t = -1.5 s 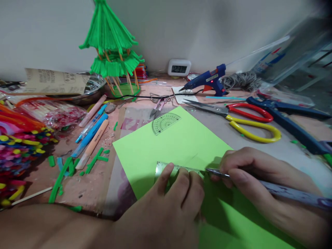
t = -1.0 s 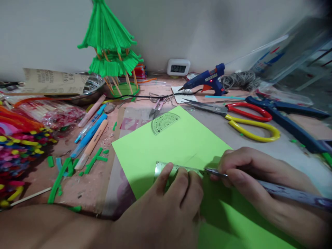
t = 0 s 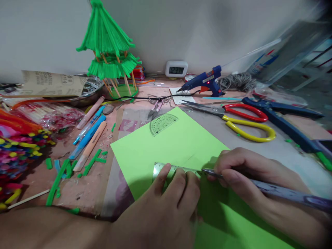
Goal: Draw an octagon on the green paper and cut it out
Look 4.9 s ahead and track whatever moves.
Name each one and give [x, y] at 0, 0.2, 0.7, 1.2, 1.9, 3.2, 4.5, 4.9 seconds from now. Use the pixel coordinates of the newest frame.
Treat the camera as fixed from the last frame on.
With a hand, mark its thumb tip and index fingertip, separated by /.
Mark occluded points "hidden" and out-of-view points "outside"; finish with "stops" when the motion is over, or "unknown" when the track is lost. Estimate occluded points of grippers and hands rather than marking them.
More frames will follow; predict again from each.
lavender pen: [261, 185] [268, 188] [291, 191] [292, 192] [293, 197] [291, 178] [276, 142] [263, 149]
clear triangular ruler: [170, 178] [170, 178] [166, 177] [165, 176] [164, 176] [165, 177] [171, 182] [171, 182]
left hand: [197, 211]/[197, 187] [197, 210]/[198, 188] [192, 208]/[193, 193] [191, 208]/[193, 193] [190, 209]/[192, 196] [193, 209]/[192, 192] [146, 154]/[143, 142] [143, 155]/[140, 135]
right hand: [214, 165]/[218, 179] [216, 166]/[221, 179] [221, 162]/[227, 174] [216, 165]/[224, 175] [217, 167]/[225, 177] [211, 157]/[232, 176] [223, 134]/[227, 155] [207, 134]/[212, 133]

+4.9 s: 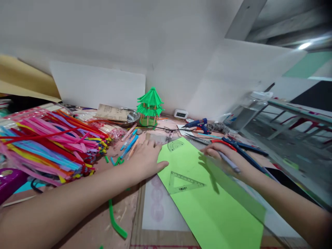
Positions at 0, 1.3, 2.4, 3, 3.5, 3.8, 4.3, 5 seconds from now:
green paper sheet: [200, 187] [197, 189] [196, 189] [196, 189] [196, 189] [196, 189] [195, 189] [187, 182]
lavender pen: [227, 160] [207, 162] [196, 171] [187, 173] [202, 144] [212, 137] [199, 166] [199, 161]
clear triangular ruler: [182, 183] [182, 183] [178, 167] [178, 169] hidden hidden hidden hidden
clear semicircular protractor: [175, 145] [170, 150] [165, 151] [164, 151] [163, 150] [161, 150] [156, 146] hidden
left hand: [166, 162]/[163, 150] [164, 157]/[166, 148] [162, 155]/[160, 148] [163, 155]/[164, 147] [162, 155]/[163, 146] [161, 153]/[160, 144] [162, 152]/[160, 143] [154, 135]/[151, 130]
right hand: [203, 151]/[205, 153] [192, 164]/[197, 156] [183, 171]/[186, 164] [191, 170]/[179, 165] [200, 144]/[200, 140] [204, 140]/[208, 136] [200, 173]/[197, 160] [194, 151]/[193, 152]

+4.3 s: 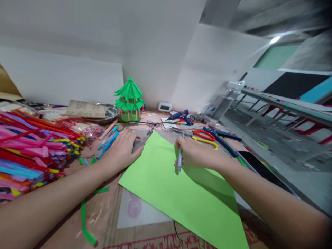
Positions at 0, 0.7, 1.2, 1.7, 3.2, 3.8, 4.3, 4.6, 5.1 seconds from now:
green paper sheet: [175, 178] [166, 173] [164, 173] [167, 177] stops
lavender pen: [180, 156] [178, 152] [169, 151] [203, 133] [192, 177] [202, 163] [202, 142] [194, 147] [191, 147]
clear semicircular protractor: [139, 141] hidden hidden hidden hidden hidden hidden [139, 147] [145, 155]
left hand: [143, 146]/[142, 138] [134, 130]/[132, 125] [135, 132]/[133, 125] [140, 139]/[139, 132] [127, 138]/[125, 132] [126, 145]/[128, 134] [128, 132]/[128, 122] [140, 141]/[139, 137] [146, 154]/[145, 145]
right hand: [181, 163]/[178, 151] [174, 142]/[173, 144] [156, 148]/[154, 143] [185, 129]/[193, 134] [171, 174]/[168, 178] [175, 159]/[177, 161] [188, 138]/[194, 138] [186, 144]/[191, 140] [187, 142]/[191, 140]

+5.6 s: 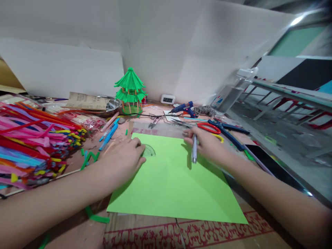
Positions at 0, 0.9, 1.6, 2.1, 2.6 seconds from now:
lavender pen: [195, 147] [191, 142] [184, 140] [185, 171] [188, 168]
clear semicircular protractor: [148, 151] [149, 153] [164, 162] [161, 161] [162, 158]
left hand: [146, 159]/[144, 152] [143, 139]/[142, 133] [154, 164]/[160, 163] [153, 170]/[156, 166] [138, 176]/[149, 171]
right hand: [185, 141]/[189, 140] [188, 139]/[186, 135] [177, 132]/[179, 131] [172, 168]/[176, 168] [178, 159]/[180, 165]

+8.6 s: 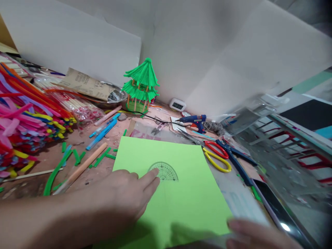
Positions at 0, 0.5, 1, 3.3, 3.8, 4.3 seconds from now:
lavender pen: hidden [209, 161] [189, 155] [185, 154] stops

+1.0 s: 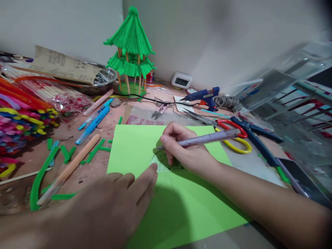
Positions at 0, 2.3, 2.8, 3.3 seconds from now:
lavender pen: [200, 140] [194, 138] stops

